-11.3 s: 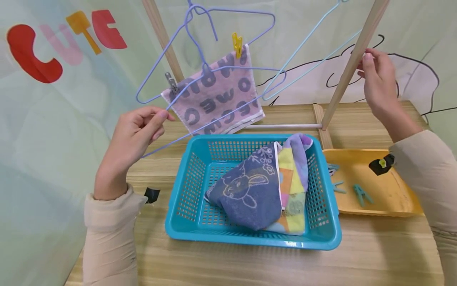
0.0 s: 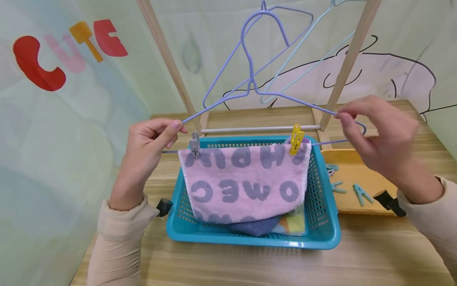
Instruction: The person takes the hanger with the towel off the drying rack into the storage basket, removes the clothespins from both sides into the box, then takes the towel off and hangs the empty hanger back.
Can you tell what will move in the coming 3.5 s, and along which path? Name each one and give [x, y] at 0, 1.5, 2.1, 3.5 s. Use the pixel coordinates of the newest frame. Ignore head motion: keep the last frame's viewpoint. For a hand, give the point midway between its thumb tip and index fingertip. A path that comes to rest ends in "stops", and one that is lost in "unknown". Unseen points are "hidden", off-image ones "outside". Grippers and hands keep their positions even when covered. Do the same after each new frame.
yellow clothespin: hidden [293, 134] [302, 132] [347, 183]

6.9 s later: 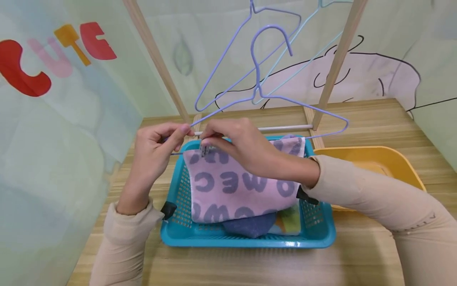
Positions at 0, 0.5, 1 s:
grey clothespin: [204, 149] [218, 142] [269, 138]
right hand: [195, 145] [208, 146] [254, 139]

